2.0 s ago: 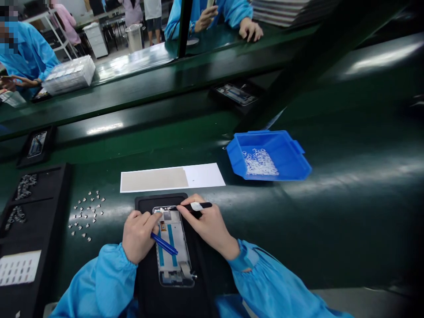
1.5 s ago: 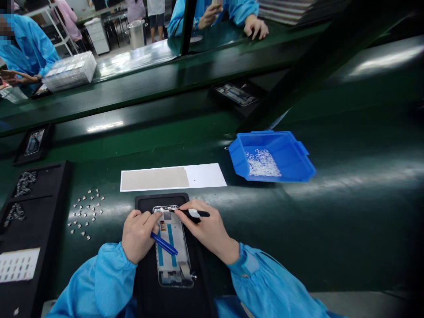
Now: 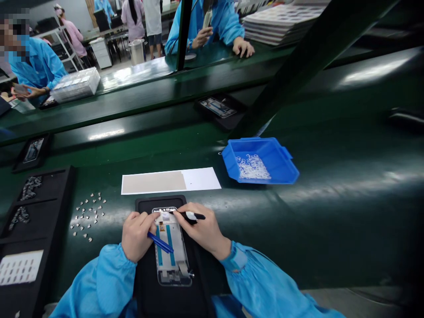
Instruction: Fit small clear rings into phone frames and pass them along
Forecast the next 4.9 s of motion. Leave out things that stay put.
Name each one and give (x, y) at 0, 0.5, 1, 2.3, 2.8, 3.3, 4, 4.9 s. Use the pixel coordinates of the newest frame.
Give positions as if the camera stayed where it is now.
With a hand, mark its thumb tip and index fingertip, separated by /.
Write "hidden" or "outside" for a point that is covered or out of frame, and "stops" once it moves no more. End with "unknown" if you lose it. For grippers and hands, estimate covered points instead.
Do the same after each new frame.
blue pen-shaped tool: (160, 242) (132, 197) (110, 162) (198, 124) (137, 201) (132, 232) (126, 282) (87, 247)
black tweezers with white pad: (189, 216) (201, 205) (209, 199) hidden hidden (190, 196) (187, 204) (184, 209)
black foam tray: (170, 258) (167, 220) (141, 158) (116, 134) stops
phone frame with blue strips: (171, 246) (172, 226) (145, 147) (119, 128) stops
black foam tray: (220, 110) (220, 110) (220, 110) (214, 106) (179, 167) (177, 254) (169, 245) (170, 246)
phone frame with blue strips: (217, 108) (217, 108) (217, 108) (211, 100) (173, 146) (159, 233) (163, 245) (167, 246)
right hand: (179, 209)/(180, 214) (189, 197)/(179, 193) (206, 192)/(192, 181) unknown

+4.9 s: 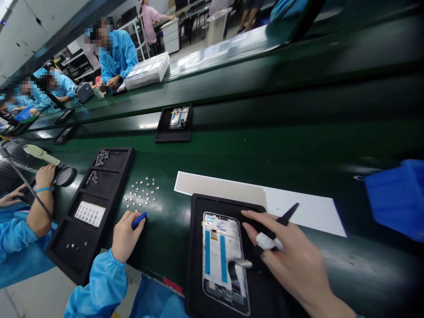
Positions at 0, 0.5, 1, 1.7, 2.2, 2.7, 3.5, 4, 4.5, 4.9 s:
blue pen-shaped tool: (138, 220) (195, 219) (185, 210) (185, 217) (195, 232) (191, 207) (196, 206) (215, 207) (213, 205) (223, 211)
black tweezers with white pad: (274, 232) (258, 240) (268, 229) (262, 228) (274, 231) (274, 230) (349, 238) (261, 223) stops
left hand: (144, 218)/(143, 219) (225, 220)/(215, 225) (182, 198)/(201, 205) (202, 210)/(204, 223) (217, 224)/(215, 227) (210, 209)/(199, 206) (214, 210)/(206, 204) (227, 212)/(227, 208) (224, 211)/(225, 207) (234, 215)/(235, 210)
right hand: (247, 226)/(240, 212) (228, 231)/(222, 217) (236, 224)/(245, 209) (231, 223)/(238, 209) (240, 220)/(249, 210) (244, 221)/(251, 214) (332, 219)/(329, 210) (257, 227)/(246, 216) stops

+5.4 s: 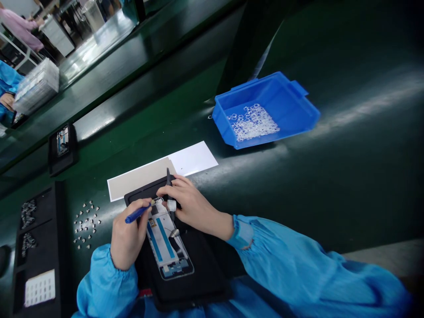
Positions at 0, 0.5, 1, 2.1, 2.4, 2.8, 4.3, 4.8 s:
blue pen-shaped tool: (139, 213) (139, 222) (144, 213) (158, 221) (157, 217) (159, 229) (177, 182) (163, 181)
black tweezers with white pad: (170, 196) (170, 196) (171, 198) (170, 196) (171, 196) (171, 197) (187, 150) (200, 151)
left hand: (148, 209)/(150, 203) (149, 213)/(151, 210) (152, 208)/(153, 203) (146, 216)/(153, 203) (144, 213)/(153, 203) (145, 216)/(153, 205) (172, 180)/(171, 171) (159, 176)/(162, 170)
right hand: (172, 199)/(158, 198) (170, 198)/(158, 198) (167, 199)/(158, 198) (166, 200)/(157, 198) (167, 200)/(157, 199) (166, 200)/(157, 199) (174, 153)/(182, 154) (179, 151)/(190, 156)

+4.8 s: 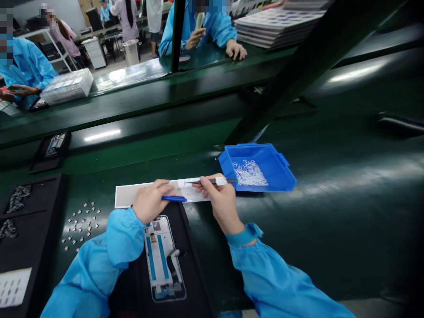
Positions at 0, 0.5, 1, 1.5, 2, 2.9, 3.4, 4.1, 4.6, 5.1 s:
blue pen-shaped tool: (172, 199) (152, 203) (156, 204) (159, 206) (162, 208) (132, 243) (144, 257) (116, 265) (121, 277) (154, 311)
black tweezers with white pad: (213, 182) (184, 212) (183, 212) (183, 213) (183, 216) (173, 213) (171, 211) (177, 210) (174, 213) (170, 224)
phone frame with blue strips: (164, 259) (164, 259) (164, 259) (164, 259) (164, 259) (164, 259) (164, 259) (157, 287) (160, 290) (164, 279)
left hand: (170, 193)/(173, 189) (157, 211)/(157, 216) (157, 212)/(156, 218) (157, 215)/(157, 217) (158, 214)/(158, 216) (136, 240)/(139, 232) (137, 255)/(139, 234) (139, 271)/(136, 237) (141, 278)/(137, 239) (151, 288)/(141, 246)
right hand: (197, 177)/(202, 184) (169, 211)/(174, 217) (169, 211)/(173, 217) (169, 211)/(172, 218) (169, 213)/(173, 220) (170, 216)/(160, 214) (171, 218)/(159, 218) (159, 219)/(167, 205) (157, 223)/(162, 209) (156, 234)/(160, 219)

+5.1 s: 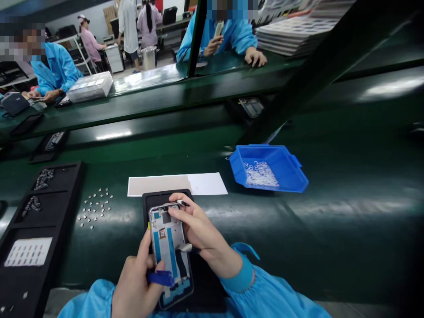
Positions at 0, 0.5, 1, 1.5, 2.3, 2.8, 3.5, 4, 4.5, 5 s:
blue pen-shaped tool: (160, 278) (168, 284) (171, 288) (159, 278) (130, 249) (127, 242) (169, 289) (171, 295) (170, 294) (171, 297)
black tweezers with white pad: (180, 204) (183, 203) (184, 205) (180, 206) (178, 204) (177, 205) (186, 209) stops
phone frame with blue strips: (171, 254) (170, 248) (170, 248) (170, 255) (166, 261) (163, 260) (170, 250) stops
left hand: (158, 260)/(151, 225) (160, 259)/(153, 227) (160, 261)/(154, 230) (158, 258)/(148, 227) (152, 248)/(146, 224) (151, 244)/(148, 224) (159, 263)/(158, 231) (159, 266)/(158, 233) stops
right hand: (168, 209)/(171, 201) (172, 208)/(174, 201) (171, 211)/(175, 203) (169, 208)/(172, 202) (166, 205)/(167, 205) (165, 206)/(165, 206) (172, 213)/(175, 210) stops

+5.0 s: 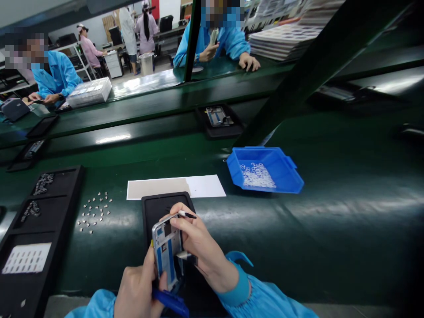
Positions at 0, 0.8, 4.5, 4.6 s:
blue pen-shaped tool: (170, 302) (125, 256) outside outside
black tweezers with white pad: (185, 215) (178, 211) (219, 195) (198, 201)
phone frame with blue strips: (168, 256) (162, 267) (118, 134) (118, 134)
black foam tray: (219, 120) (219, 120) (185, 261) (183, 248)
phone frame with blue strips: (219, 117) (219, 117) (175, 240) (175, 236)
left hand: (158, 271)/(157, 238) (148, 257)/(150, 234) (151, 317)/(150, 302) (129, 297)/(136, 277)
right hand: (168, 217)/(174, 215) (164, 211)/(167, 213) (213, 188)/(204, 181) (189, 200)/(183, 192)

